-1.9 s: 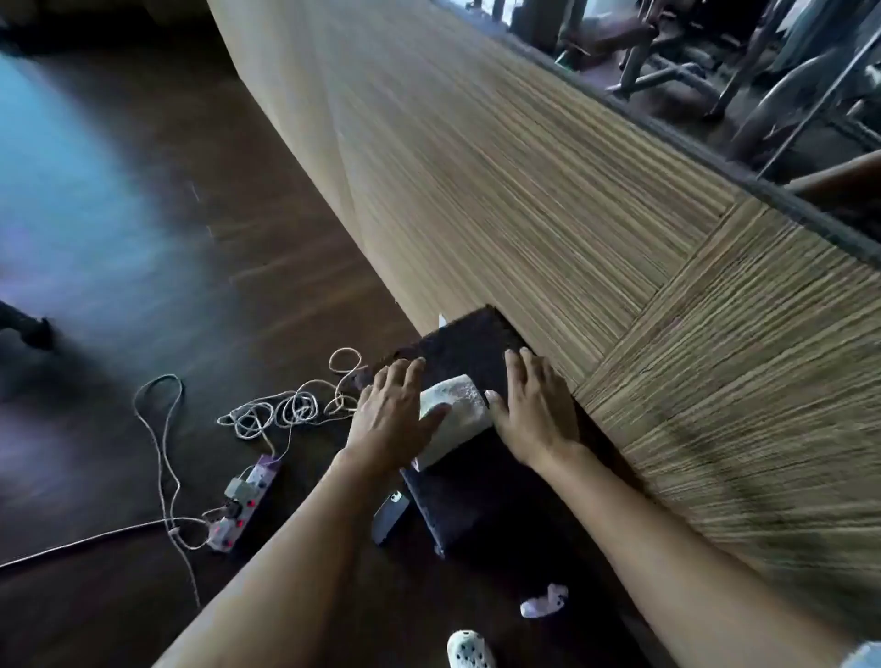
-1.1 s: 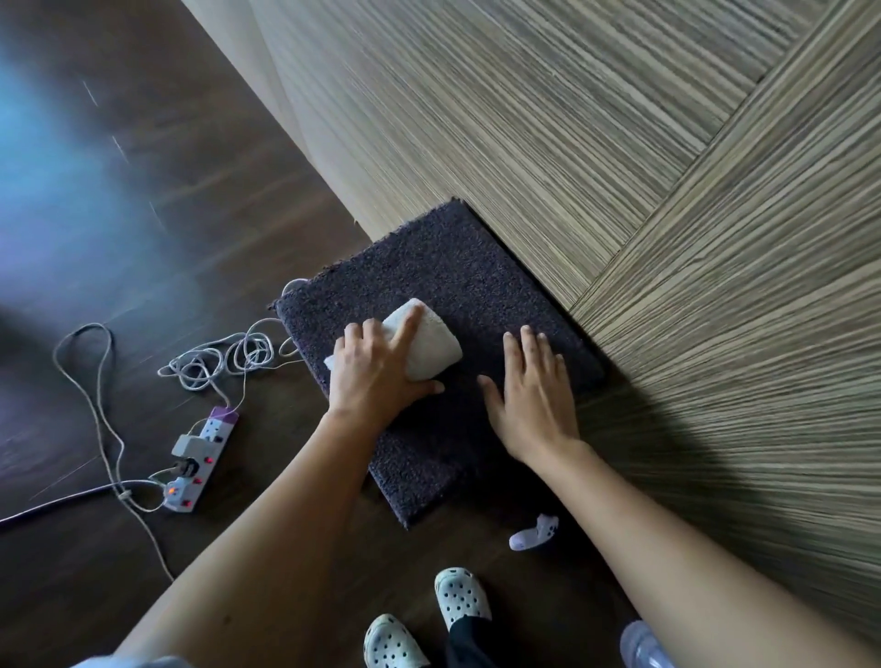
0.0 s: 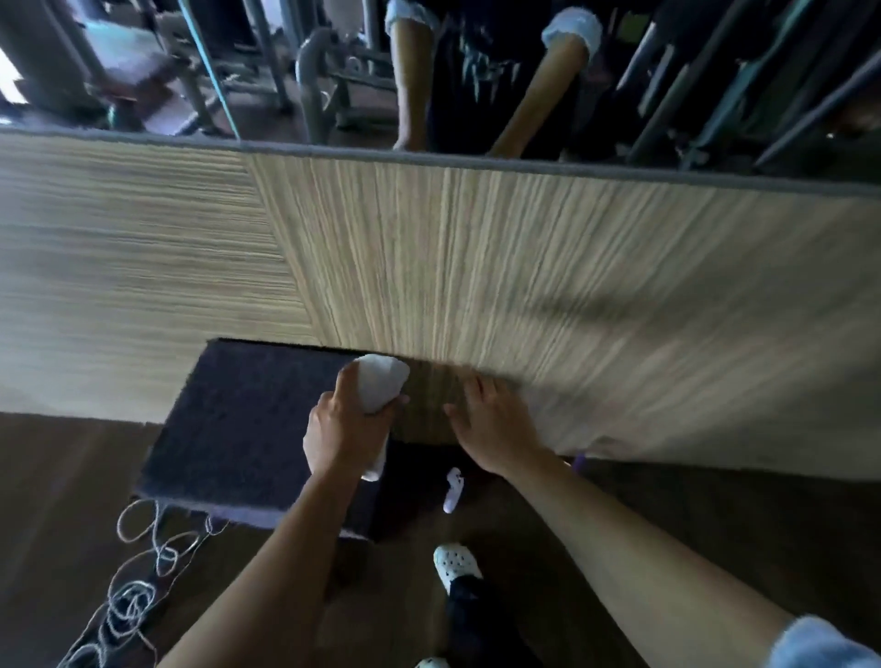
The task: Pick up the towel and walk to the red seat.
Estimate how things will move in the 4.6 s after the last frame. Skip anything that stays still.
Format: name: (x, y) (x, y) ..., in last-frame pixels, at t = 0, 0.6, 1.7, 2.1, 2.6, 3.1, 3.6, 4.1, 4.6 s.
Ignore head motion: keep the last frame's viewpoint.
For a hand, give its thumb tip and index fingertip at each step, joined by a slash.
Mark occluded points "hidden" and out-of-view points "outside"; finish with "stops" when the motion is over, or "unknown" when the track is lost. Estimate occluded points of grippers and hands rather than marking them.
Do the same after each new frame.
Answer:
white towel: (376, 397) (773, 522) outside outside outside outside outside hidden hidden
left hand: (404, 395)/(358, 366) (821, 553)/(770, 470) outside outside outside outside unknown
right hand: (447, 402)/(464, 373) (863, 589)/outside outside outside outside outside unknown

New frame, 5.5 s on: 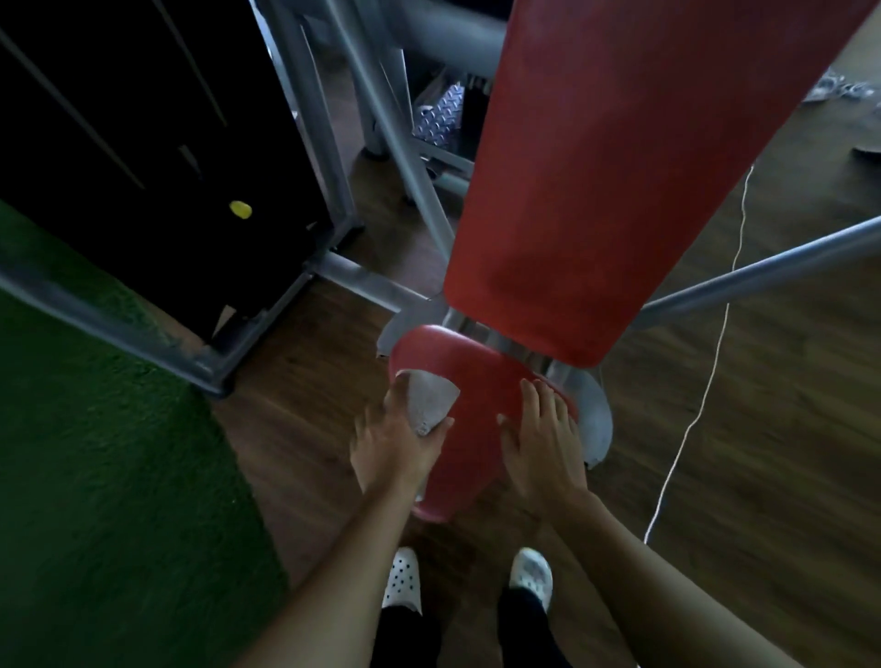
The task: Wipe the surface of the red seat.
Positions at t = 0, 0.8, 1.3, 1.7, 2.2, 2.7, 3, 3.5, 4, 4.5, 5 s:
white towel: (425, 409) (442, 368) (424, 349) (432, 346) (411, 348) (419, 344) (418, 383) (415, 435) (440, 430) (464, 451) (482, 413)
left hand: (453, 416)/(402, 369) (469, 377)/(458, 352) (449, 354)/(438, 332) (454, 352)/(449, 332) (436, 340)/(424, 327) (447, 341)/(438, 326) (444, 384)/(430, 363) (446, 434)/(427, 411) (474, 430)/(458, 403) (493, 470)/(489, 437) (452, 402)/(430, 376)
right hand: (504, 416)/(529, 385) (517, 401)/(531, 375) (509, 396)/(525, 367) (506, 390)/(518, 360) (508, 395)/(519, 362) (508, 398)/(518, 365) (512, 404)/(520, 372) (520, 425)/(528, 388) (533, 432)/(542, 395) (544, 438)/(551, 400) (514, 407)/(521, 376)

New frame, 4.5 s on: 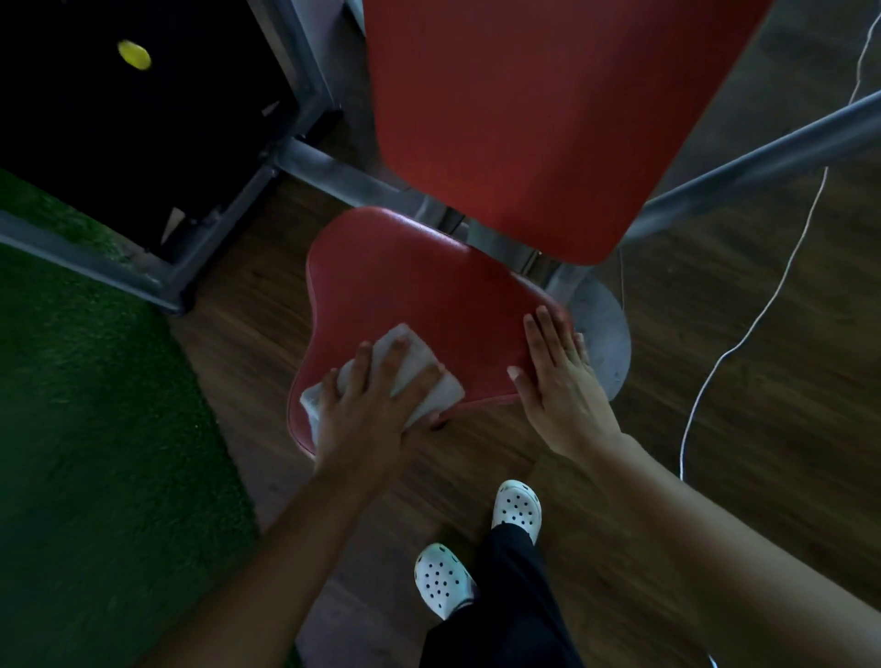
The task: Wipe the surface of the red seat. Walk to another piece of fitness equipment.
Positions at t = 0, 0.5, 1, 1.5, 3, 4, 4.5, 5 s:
white towel: (388, 383) (420, 328) (434, 308) (473, 309) (461, 366) outside hidden hidden
left hand: (432, 411)/(433, 364) (363, 307)/(345, 272) (344, 352)/(335, 318) (346, 351)/(335, 316) (344, 385)/(326, 348) unknown
right hand: (514, 368)/(533, 312) (466, 319)/(486, 275) (408, 313)/(430, 273) (436, 316)/(466, 280) (416, 386)/(456, 348) unknown

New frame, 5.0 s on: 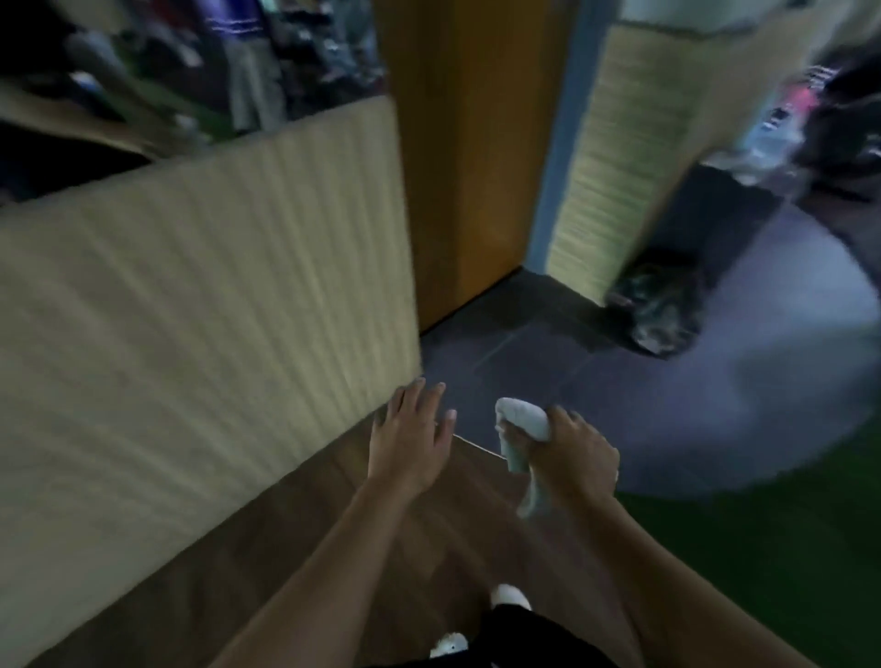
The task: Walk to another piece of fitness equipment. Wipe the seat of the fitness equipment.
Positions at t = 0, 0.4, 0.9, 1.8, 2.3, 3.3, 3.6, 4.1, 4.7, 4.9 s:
white towel: (522, 441) (315, 447) outside hidden hidden hidden hidden hidden hidden hidden
left hand: (450, 410)/(440, 384) (212, 492)/(193, 489) outside unknown
right hand: (507, 420)/(538, 435) (284, 465)/(311, 430) outside/(14, 655) unknown

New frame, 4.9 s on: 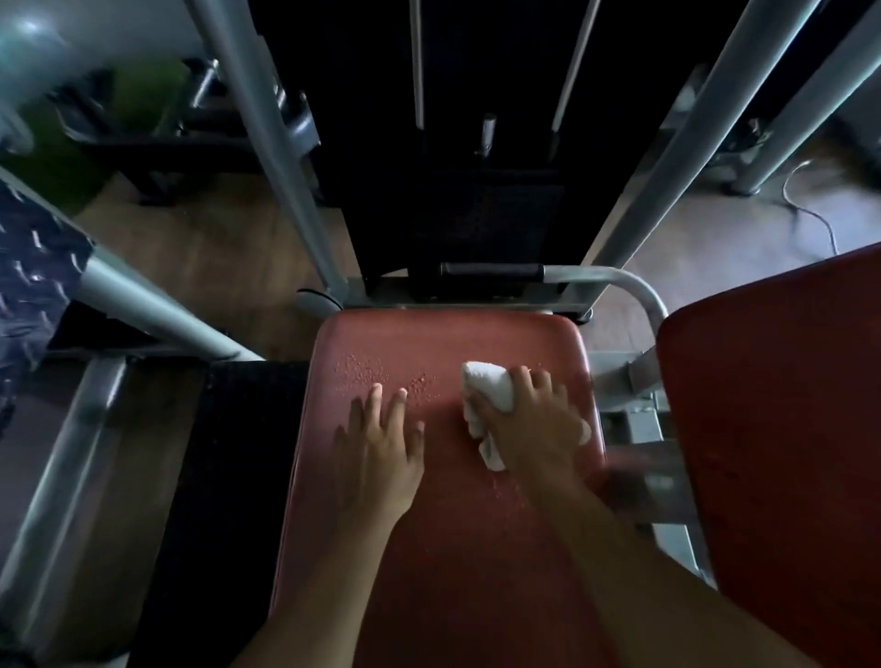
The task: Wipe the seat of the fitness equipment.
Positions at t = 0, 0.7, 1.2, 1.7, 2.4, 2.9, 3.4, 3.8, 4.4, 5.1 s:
white towel: (493, 404) (532, 347) (512, 339) (472, 348) (449, 355) (397, 369) (334, 369) (459, 344) (363, 477) (331, 458)
left hand: (418, 422)/(398, 397) (412, 409)/(394, 367) (413, 409)/(395, 369) (390, 427)/(355, 383) (489, 369)/(482, 331) (420, 378)/(417, 343) (362, 358)/(338, 332) (493, 355)/(495, 319) (394, 502)/(395, 451) (370, 458)/(359, 420)
right hand: (469, 389)/(512, 384) (499, 323)/(552, 313) (469, 334)/(520, 300) (432, 350)/(469, 309) (525, 378)/(545, 342) (486, 378)/(502, 341) (497, 380)/(521, 344) (524, 390)/(546, 355) (482, 420)/(499, 377) (510, 520)/(536, 473)

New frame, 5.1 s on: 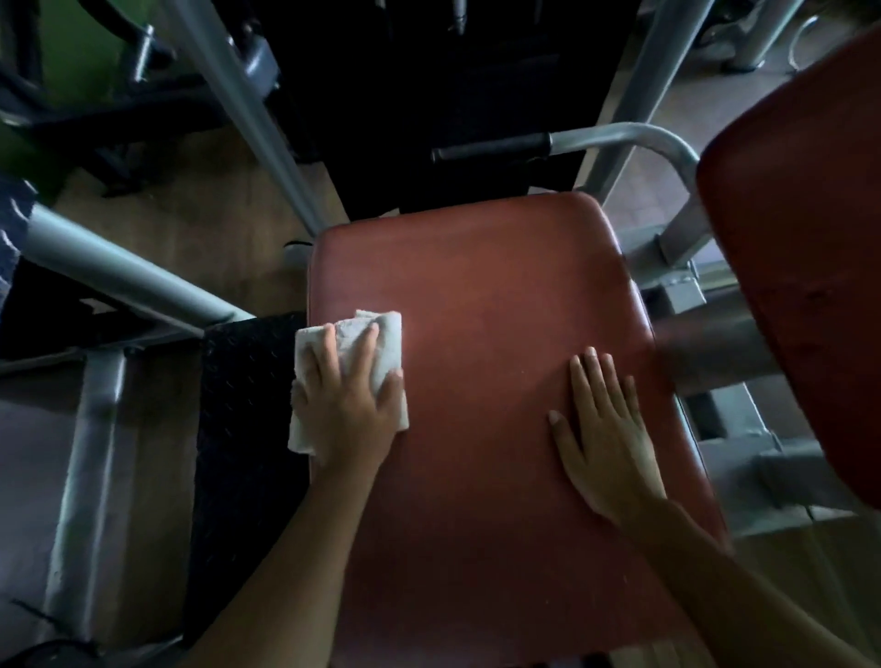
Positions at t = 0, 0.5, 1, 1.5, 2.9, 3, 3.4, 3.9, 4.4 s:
white towel: (348, 377) (483, 367) (563, 395) (586, 383) (624, 528) (651, 509) (661, 560) (485, 566) (494, 573)
left hand: (392, 370)/(372, 336) (532, 390)/(532, 342) (594, 428)/(620, 387) (618, 421)/(641, 387) (399, 404)/(390, 358) (400, 406)/(392, 360) (399, 435)/(386, 383) (365, 490)/(345, 422) (561, 552)/(538, 476)
right hand: (557, 408)/(578, 358) (601, 487)/(640, 441) (626, 494)/(672, 456) (630, 497)/(672, 457) (572, 533)/(594, 465) (604, 504)/(633, 440) (618, 599)/(612, 499) (448, 633)/(428, 521) (608, 527)/(620, 452)

